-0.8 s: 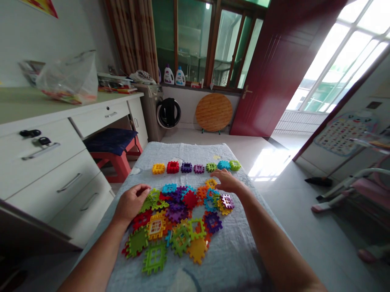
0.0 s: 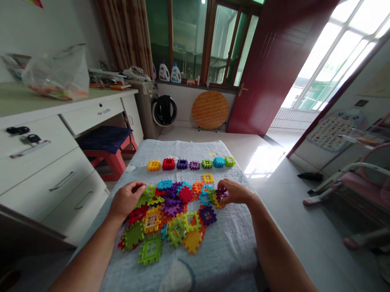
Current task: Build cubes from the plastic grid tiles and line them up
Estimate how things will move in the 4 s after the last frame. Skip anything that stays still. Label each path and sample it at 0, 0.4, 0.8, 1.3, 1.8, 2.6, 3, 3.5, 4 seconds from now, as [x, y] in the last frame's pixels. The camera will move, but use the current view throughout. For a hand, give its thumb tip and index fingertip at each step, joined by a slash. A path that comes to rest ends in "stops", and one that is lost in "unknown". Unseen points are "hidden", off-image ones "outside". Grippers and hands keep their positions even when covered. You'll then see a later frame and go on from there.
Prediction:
yellow grid tile: [218, 200] [218, 200] [216, 194] [217, 193] [218, 186] [221, 182] [209, 178] [208, 178] [191, 182]
yellow grid tile: [208, 178] [208, 178] [208, 178] [208, 178] [208, 178] [208, 178] [208, 178] [208, 180] [191, 183]
left hand: [145, 187]/[145, 186] [145, 187]/[145, 186] [146, 186]/[145, 186] [146, 186]/[146, 186] [146, 186]/[146, 186] [145, 186]/[146, 186] [145, 186]/[146, 186] [146, 186]/[146, 187] [178, 192]/[178, 176]
right hand: [222, 202]/[219, 193] [224, 199]/[222, 186] [224, 197]/[221, 197] [222, 201]/[219, 194] [222, 186]/[222, 188] [220, 188]/[221, 178] [208, 184]/[207, 175] [208, 184]/[207, 176] [191, 189]/[189, 172]

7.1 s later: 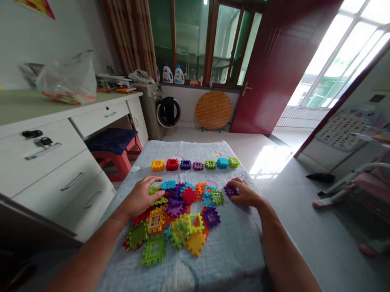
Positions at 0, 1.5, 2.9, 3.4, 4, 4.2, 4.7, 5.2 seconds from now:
purple grid tile: [231, 191] [211, 190] [212, 186] stops
dark purple frame tile: [211, 217] [211, 217] [217, 210] [219, 208] [200, 175] [189, 163] [184, 163] [185, 164]
left hand: [165, 191]/[164, 181] [156, 190]/[155, 186] stops
right hand: [233, 198]/[227, 186] [214, 193]/[212, 181] [219, 203]/[217, 201] [216, 217]/[218, 206] [202, 182]/[197, 169] [191, 169]/[188, 160] [186, 169]/[183, 161] [204, 176]/[200, 173]

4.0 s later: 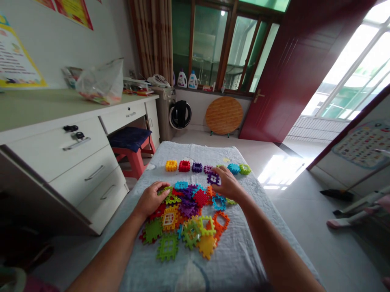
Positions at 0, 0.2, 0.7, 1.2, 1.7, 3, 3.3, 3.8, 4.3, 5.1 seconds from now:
purple grid tile: [223, 190] [223, 190] [223, 190] [223, 190] [224, 191] [208, 167] stops
dark purple frame tile: [213, 178] [202, 166] [196, 165] stops
green grid tile: [231, 200] [231, 200] [231, 200] [231, 200] [231, 200] [231, 200] [231, 200] [234, 196] [236, 186] [228, 171]
right hand: [215, 185]/[211, 172] [203, 172]/[200, 162] [198, 171]/[195, 163] [216, 180]/[212, 176] [225, 197]/[220, 189] [209, 173]/[209, 163] [224, 171]/[223, 163] [234, 207]/[229, 193] [238, 185]/[236, 180] [230, 179]/[228, 168]

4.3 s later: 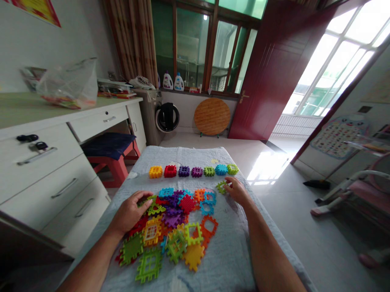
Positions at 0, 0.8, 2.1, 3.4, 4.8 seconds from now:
green grid tile: [222, 187] [215, 173] [209, 170] stops
light blue frame tile: [210, 198] [210, 198] [214, 192] [217, 191] [217, 190]
light blue frame tile: [207, 208] [207, 208] [207, 208] [215, 201] [216, 198]
right hand: [225, 186]/[224, 181] [217, 181]/[215, 169] [216, 191]/[214, 194] [218, 197]/[214, 195] [219, 204]/[217, 194]

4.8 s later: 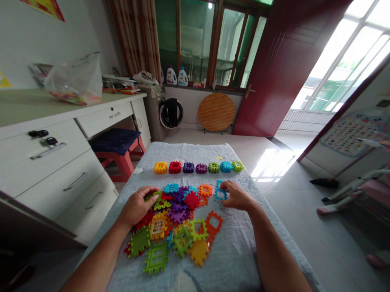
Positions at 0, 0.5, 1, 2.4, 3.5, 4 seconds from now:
light blue frame tile: [222, 187] [223, 185] [223, 185] [225, 165] stops
light blue frame tile: [221, 195] [223, 184] [223, 184] [225, 163] stops
orange grid tile: [205, 191] [205, 191] [205, 191] [205, 191] [205, 197] [211, 198]
right hand: [224, 201]/[221, 191] [225, 190]/[222, 181] [224, 191]/[223, 181] [225, 170]/[222, 157] [204, 206]/[201, 194] [212, 200]/[210, 196]

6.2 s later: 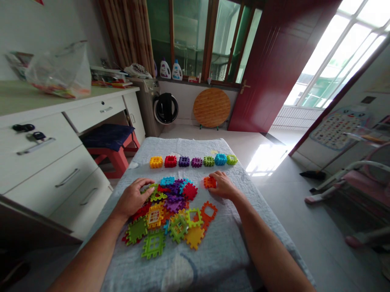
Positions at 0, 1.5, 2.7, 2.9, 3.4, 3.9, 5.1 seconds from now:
orange grid tile: [210, 182] [140, 163] stops
solid red tile: [190, 191] [190, 191] [190, 191] [190, 191] [196, 185] [202, 181] hidden
left hand: [154, 187]/[154, 183] [139, 170]/[142, 162] unknown
right hand: [211, 189]/[209, 178] [211, 182]/[210, 170] [211, 183]/[208, 174] [203, 186]/[201, 176] [196, 192]/[194, 177] [203, 187]/[203, 175] [189, 198]/[188, 182]

